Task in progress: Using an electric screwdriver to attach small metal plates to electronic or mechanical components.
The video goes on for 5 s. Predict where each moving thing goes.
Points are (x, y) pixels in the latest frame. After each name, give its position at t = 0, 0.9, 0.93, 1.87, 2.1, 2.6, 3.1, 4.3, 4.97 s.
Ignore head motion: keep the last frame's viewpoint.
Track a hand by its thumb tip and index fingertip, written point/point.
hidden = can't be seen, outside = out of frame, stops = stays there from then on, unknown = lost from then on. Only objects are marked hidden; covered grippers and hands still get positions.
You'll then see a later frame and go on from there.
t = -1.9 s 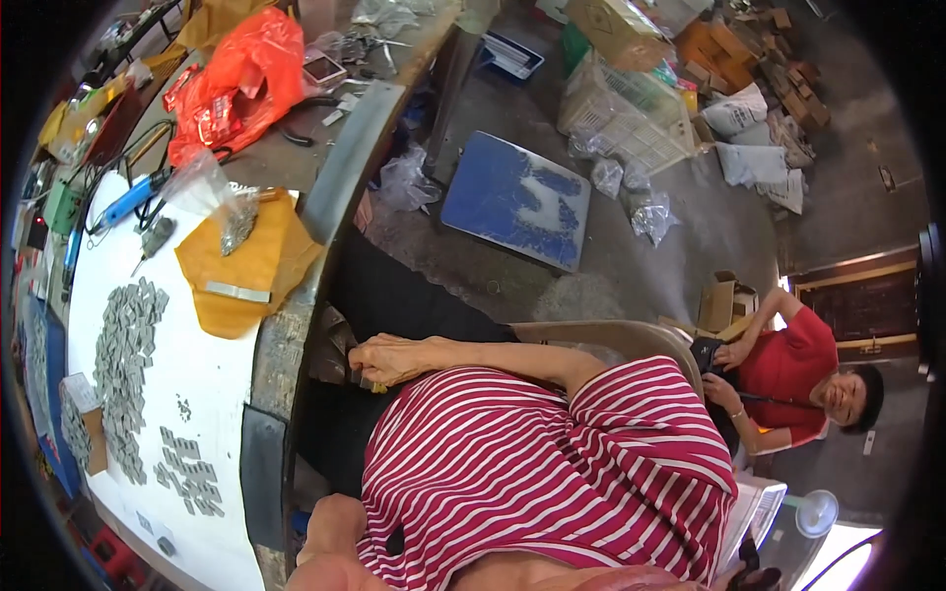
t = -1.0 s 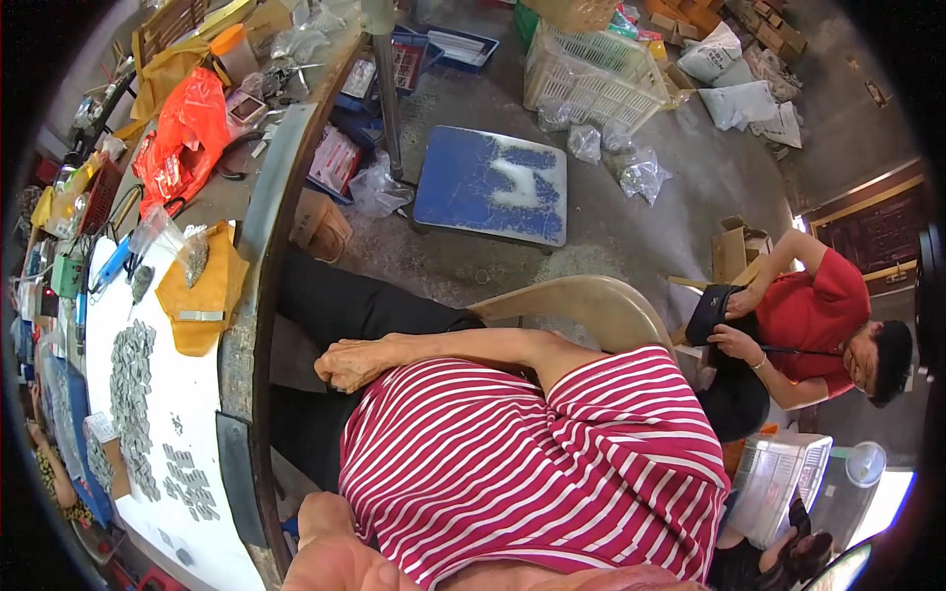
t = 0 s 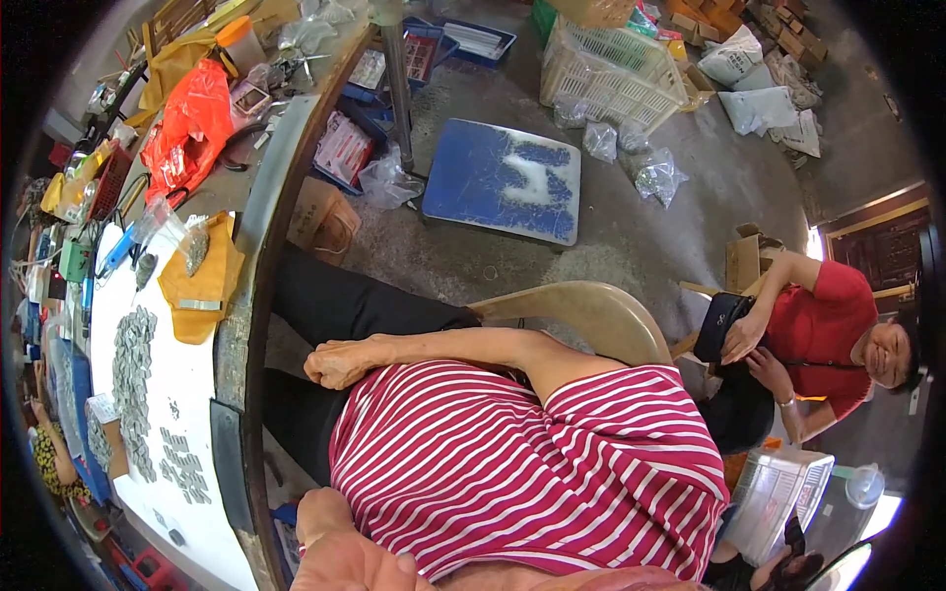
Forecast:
left hand: (395, 589)/outside outside/(380, 590) outside/(370, 585) outside outside/(389, 588) (382, 578)/(381, 576) outside (382, 540)/(389, 560) (443, 559)/(444, 565)

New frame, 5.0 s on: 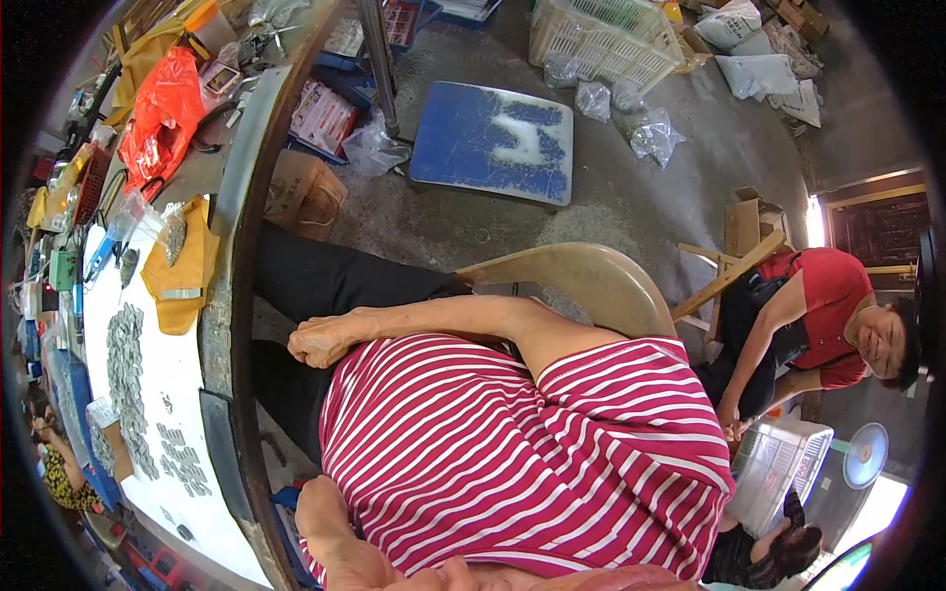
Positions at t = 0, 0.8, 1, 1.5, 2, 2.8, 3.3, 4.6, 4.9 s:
left hand: (429, 555)/(428, 565) (437, 577)/(444, 586) (422, 587)/(411, 583) (416, 576)/(423, 560) outside outside (403, 573)/(407, 567) (418, 577)/outside outside

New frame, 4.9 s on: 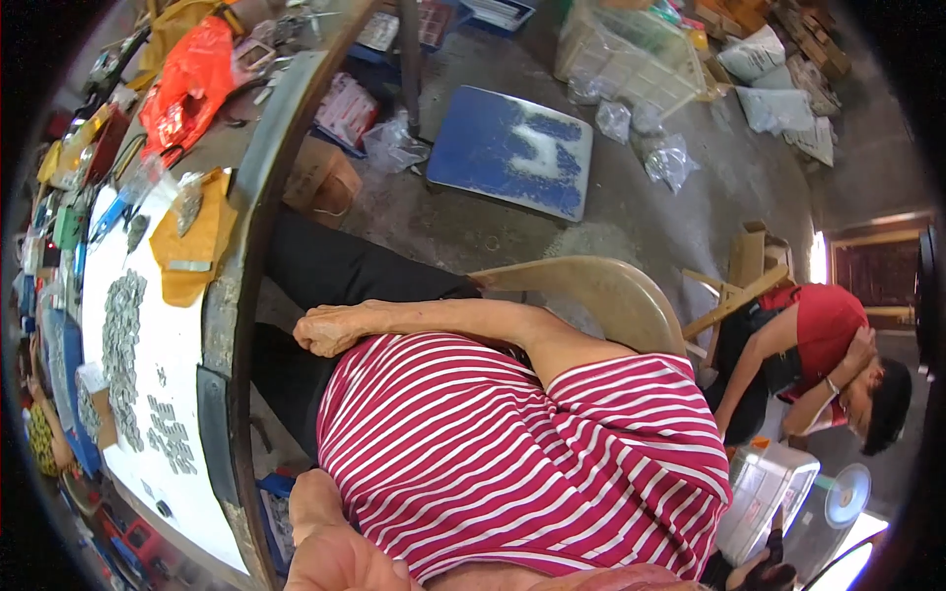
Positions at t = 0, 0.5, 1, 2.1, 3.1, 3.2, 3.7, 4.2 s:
left hand: outside outside (152, 392)/(128, 396) (189, 309)/(169, 287) (215, 306)/(205, 279) stops
right hand: (322, 348)/(314, 349) (325, 345)/(324, 345) (293, 373)/(296, 367) (198, 245)/(203, 242) (185, 245)/(181, 245) (186, 245)/(182, 245) (192, 239)/(186, 243) (193, 238)/(187, 240)

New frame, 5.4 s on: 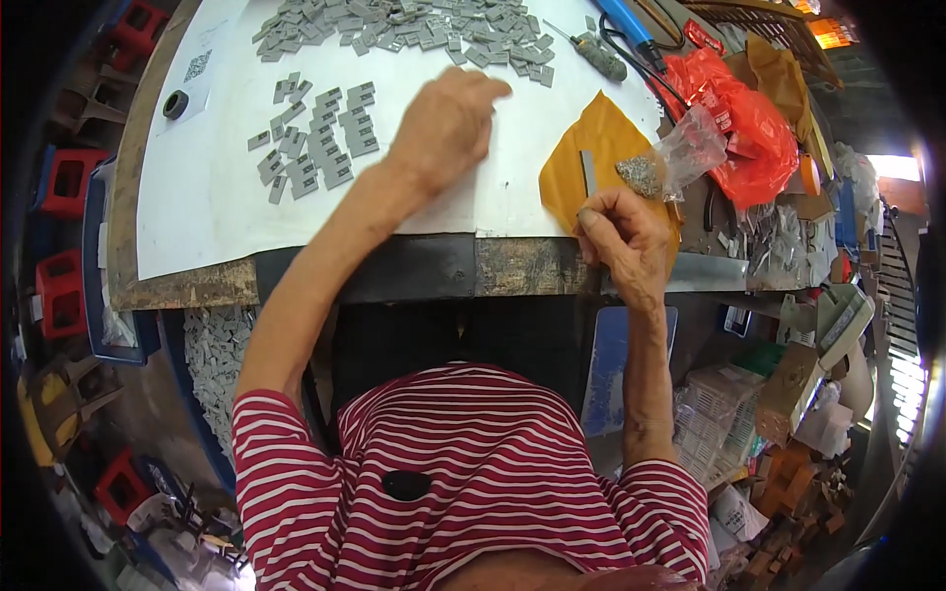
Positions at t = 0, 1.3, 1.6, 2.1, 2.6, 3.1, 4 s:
small gray rectangular plate: hidden (484, 145) (463, 181) (464, 186) stops
left hand: (480, 111)/(505, 93) (478, 137)/(484, 134) (446, 181)/(460, 171) (446, 183)/(460, 174) (452, 184)/(468, 175) (452, 184)/(469, 174) (464, 199)/(466, 182)
right hand: (584, 214)/(583, 218) (501, 215)/(497, 214) (485, 188)/(482, 184) (494, 188)/(486, 178) (480, 192)/(483, 184) (474, 192)/(477, 186) (483, 181)/(479, 179)

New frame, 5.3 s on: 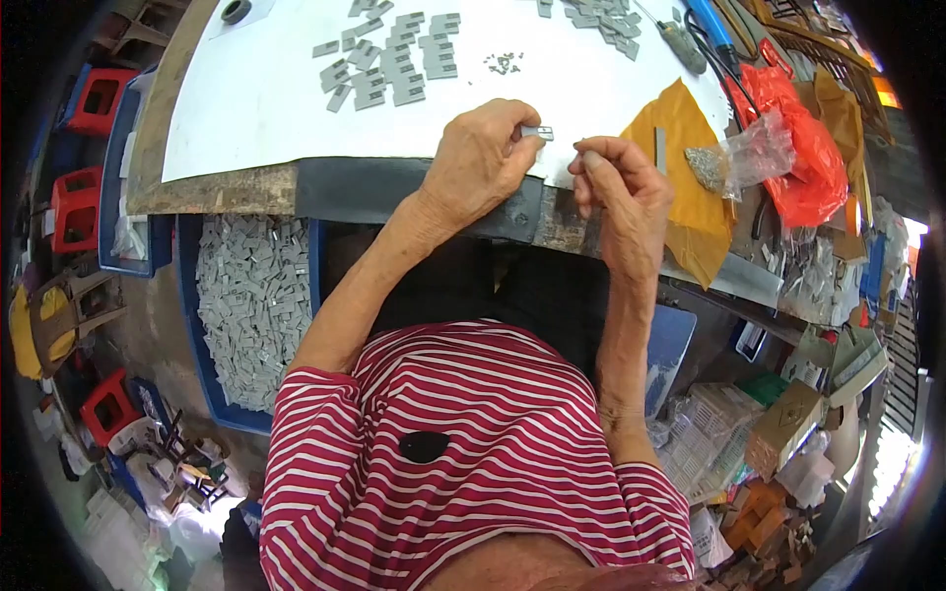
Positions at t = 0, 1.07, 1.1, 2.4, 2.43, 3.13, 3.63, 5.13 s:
small gray rectangular plate: (537, 133) (408, 118) (406, 119) (406, 109) stops
left hand: (538, 140)/(534, 121) (403, 124)/(397, 108) (403, 123)/(396, 108) (233, 497)/(183, 434) (234, 501)/(184, 439) (178, 537)/(118, 488) outside/(141, 582) unknown
right hand: (591, 156)/(580, 146) (704, 410)/(690, 355) (699, 408)/(681, 351) (574, 535)/(585, 519) (574, 534)/(584, 517) (614, 480)/(628, 457) (661, 492)/(670, 458) (692, 582)/(718, 558)

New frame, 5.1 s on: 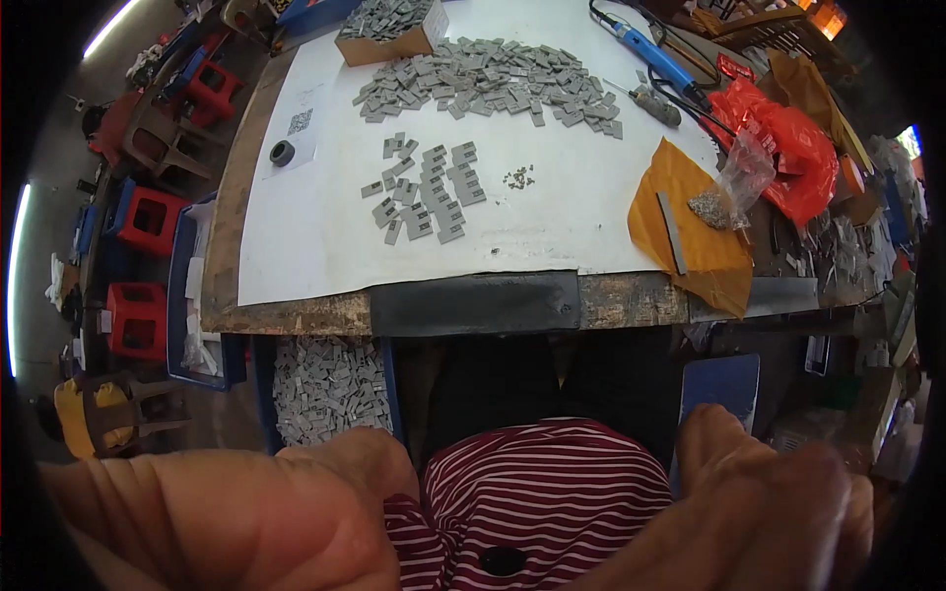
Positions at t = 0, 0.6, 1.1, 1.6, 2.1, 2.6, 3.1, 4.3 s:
left hand: outside/(265, 506) outside/(231, 503) unknown
right hand: (772, 551)/(790, 519) (791, 552)/(814, 518) (807, 518)/(832, 479) (829, 483)/(856, 444) (873, 469)/(896, 429) (853, 522)/(883, 482) unknown

